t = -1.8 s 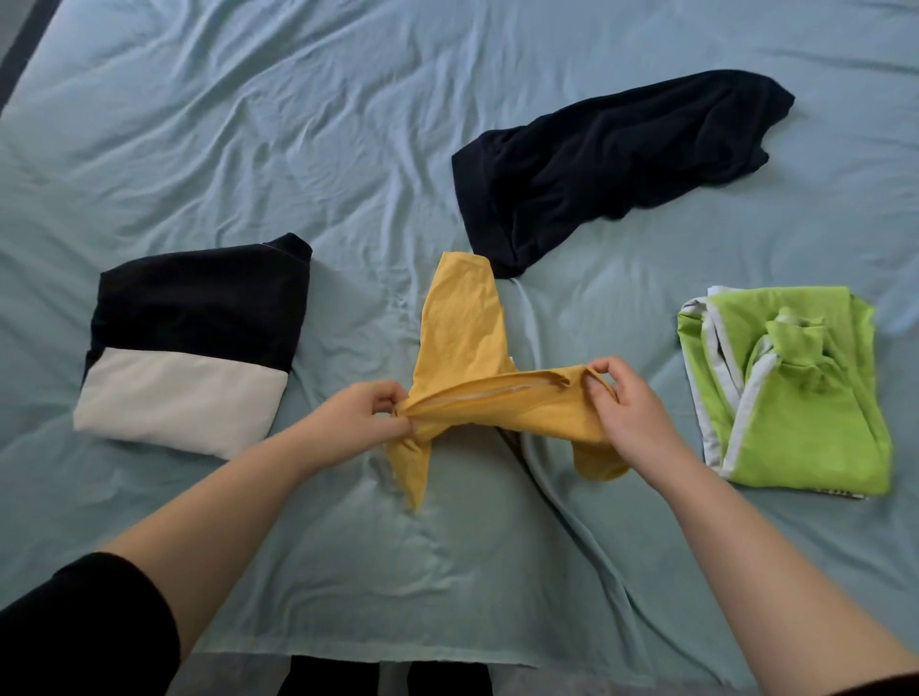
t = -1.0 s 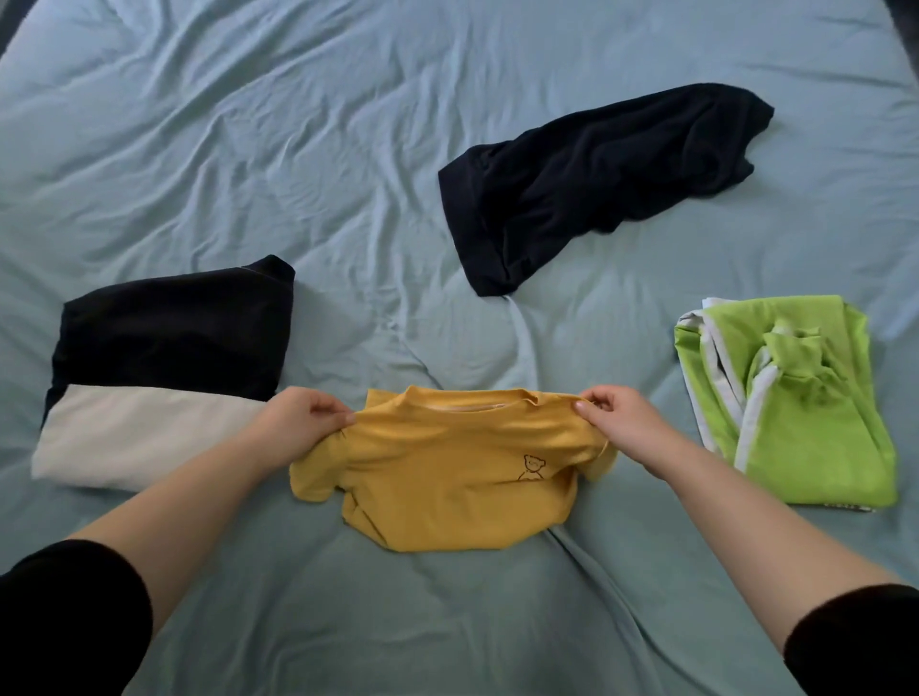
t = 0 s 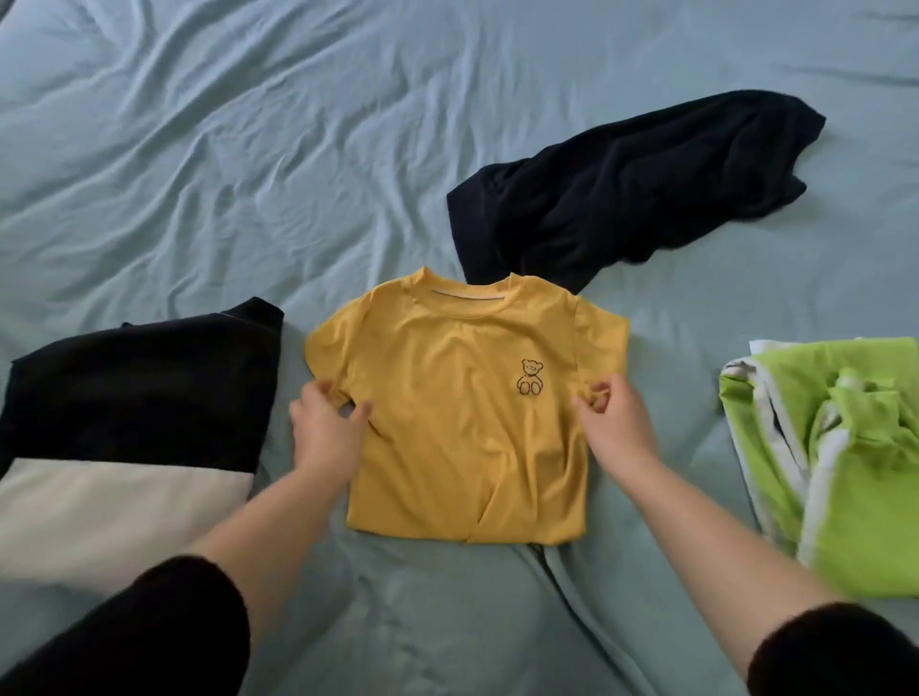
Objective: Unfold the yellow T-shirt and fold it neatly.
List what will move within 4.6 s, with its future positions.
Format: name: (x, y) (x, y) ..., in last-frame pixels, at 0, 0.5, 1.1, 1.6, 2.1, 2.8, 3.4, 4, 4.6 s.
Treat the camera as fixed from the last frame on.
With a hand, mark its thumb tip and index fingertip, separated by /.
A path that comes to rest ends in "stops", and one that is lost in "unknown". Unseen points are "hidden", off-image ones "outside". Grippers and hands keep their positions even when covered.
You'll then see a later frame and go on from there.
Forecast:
yellow T-shirt: (468, 413) (472, 408) (465, 448) (474, 492) (481, 555) (471, 571) (462, 550) (457, 546) (453, 549)
left hand: (367, 396)/(327, 381) (362, 490)/(368, 476) (328, 540)/(324, 560) (302, 645)/(312, 675) (343, 689)/(312, 689) (335, 518)/(284, 480) (271, 411)/(270, 417) (263, 392)/(270, 384) (271, 388)/(266, 397)
right hand: (575, 397)/(590, 392) (580, 504)/(573, 512) (584, 577)/(582, 595) (656, 674)/(652, 677) (619, 680)/(652, 668) (458, 539)/(464, 498) (407, 358)/(400, 352) (412, 342)/(411, 339) (335, 369)/(355, 378)

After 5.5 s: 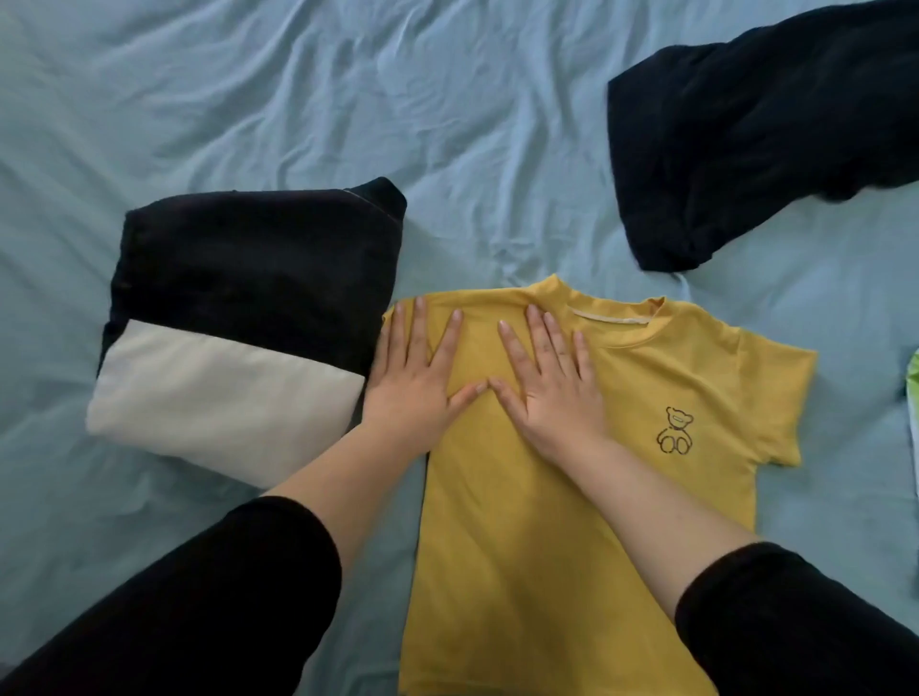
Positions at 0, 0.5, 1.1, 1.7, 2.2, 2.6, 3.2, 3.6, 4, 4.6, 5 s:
yellow T-shirt: (574, 499) (574, 499) (596, 476) (570, 480) (570, 480) (570, 480) (577, 493) (575, 506) (594, 461) (584, 412) (589, 414)
left hand: (484, 379)/(453, 307) (694, 346)/(696, 298) (846, 393)/(772, 374) (796, 327)/(803, 296) (649, 511)/(639, 424) outside/(542, 639) outside (412, 691)/(434, 672) (456, 492)/(459, 488) (463, 301)/(453, 290) (463, 351)/(425, 328)
right hand: (496, 380)/(510, 322) (805, 455)/(805, 460) (776, 427)/(805, 422) (821, 460)/(839, 456) (652, 500)/(673, 441) outside/(672, 667) outside outside (766, 539)/(770, 541) (760, 350)/(767, 375) (768, 403)/(776, 423)

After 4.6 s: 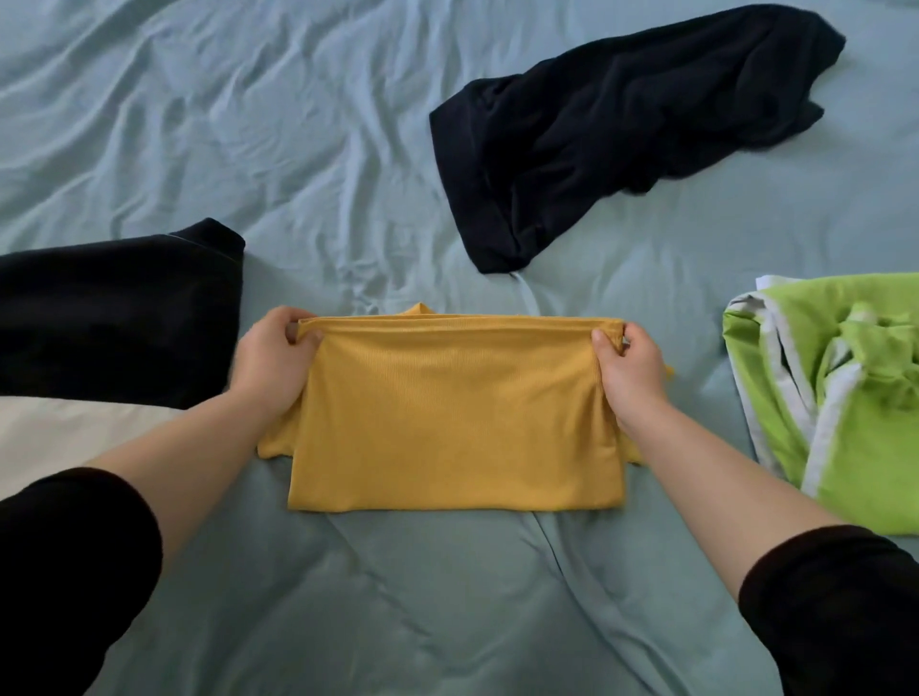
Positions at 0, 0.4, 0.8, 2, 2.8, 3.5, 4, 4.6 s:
yellow T-shirt: (459, 413) (457, 414) (460, 417) (455, 411) (482, 441) (476, 444) (436, 413) (436, 416)
left hand: (315, 324)/(309, 315) (317, 371)/(282, 356) (302, 425)/(295, 386) (589, 407)/(584, 371) (573, 376)/(598, 383) (614, 424)/(588, 371) (541, 454)/(517, 376) (288, 444)/(236, 440)
right hand: (598, 329)/(606, 351) (610, 376)/(624, 393) (625, 446)/(634, 439) (645, 471)/(651, 478) (617, 454)/(633, 463) (636, 517)/(623, 493) (598, 495)/(576, 473) (311, 398)/(304, 381)

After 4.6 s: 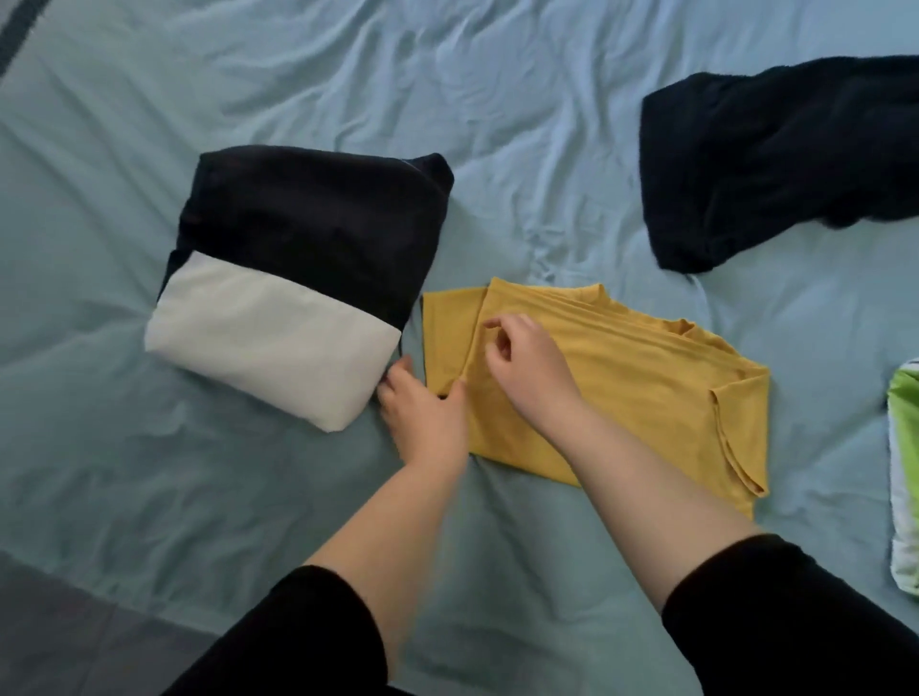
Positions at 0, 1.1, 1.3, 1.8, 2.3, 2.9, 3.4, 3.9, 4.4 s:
yellow T-shirt: (603, 390) (611, 391) (613, 386) (629, 398) (673, 417) (679, 420) (680, 424) (680, 429) (651, 424)
left hand: (458, 378)/(408, 360) (499, 389)/(484, 391) (478, 375)/(455, 372) (492, 385)/(489, 392) (676, 443)/(677, 430) (767, 495)/(746, 471) (734, 422)/(738, 349) (675, 464)/(613, 396) (600, 386)/(595, 406)
right hand: (493, 342)/(484, 325) (542, 287)/(541, 298) (508, 313)/(487, 343) (475, 329)/(509, 328) (695, 373)/(690, 390) (758, 399)/(755, 395) (697, 494)/(725, 452) (758, 471)/(761, 476) (722, 436)/(713, 459)

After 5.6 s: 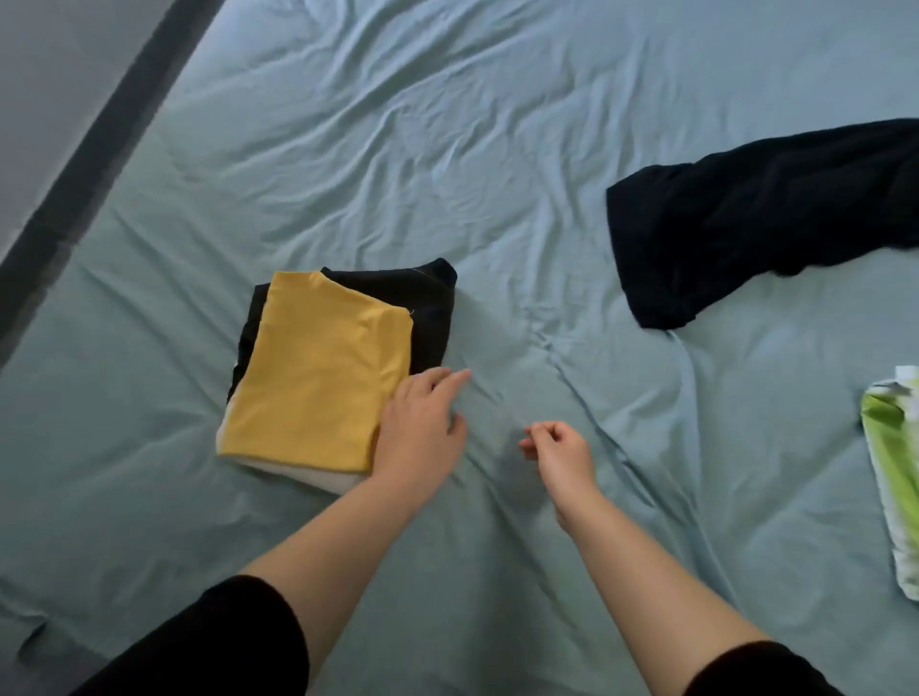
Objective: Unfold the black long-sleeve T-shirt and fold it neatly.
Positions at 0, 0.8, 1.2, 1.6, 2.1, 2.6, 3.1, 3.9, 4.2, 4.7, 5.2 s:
black long-sleeve T-shirt: (768, 208) (779, 209) (764, 260) (761, 430) (738, 456) (724, 562) (733, 625) (741, 636) (695, 583) (632, 558) (665, 517)
right hand: (531, 430)/(523, 437) (664, 304)/(653, 301) (646, 393)/(635, 390) (636, 605)/(620, 613) (730, 525)/(748, 467) outside/(738, 668) (828, 595)/(802, 560) (854, 644)/(847, 625) (842, 607)/(838, 574) (712, 447)/(742, 429) (805, 373)/(803, 377)

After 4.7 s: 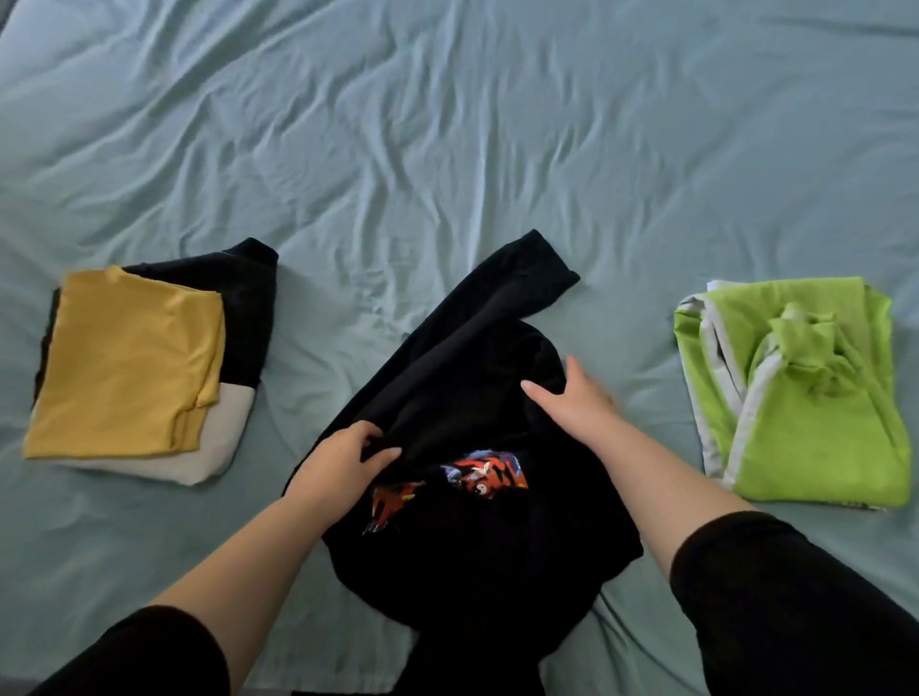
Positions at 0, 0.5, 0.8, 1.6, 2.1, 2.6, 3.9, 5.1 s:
black long-sleeve T-shirt: (467, 495) (478, 452) (481, 308) (484, 355) (487, 389) (457, 418) (449, 431) (484, 465)
left hand: (399, 446)/(381, 430) (399, 331)/(393, 354) (401, 146)/(399, 129) (390, 443)/(388, 442) (368, 571)/(353, 559) (266, 574)/(256, 572) (441, 606)/(400, 504) (704, 484)/(675, 480)
right hand: (525, 381)/(567, 361) (582, 298)/(587, 302) (602, 144)/(602, 125) (596, 459)/(598, 445) (543, 515)/(629, 488) (605, 566)/(595, 576) (520, 599)/(543, 498) (768, 471)/(741, 431)

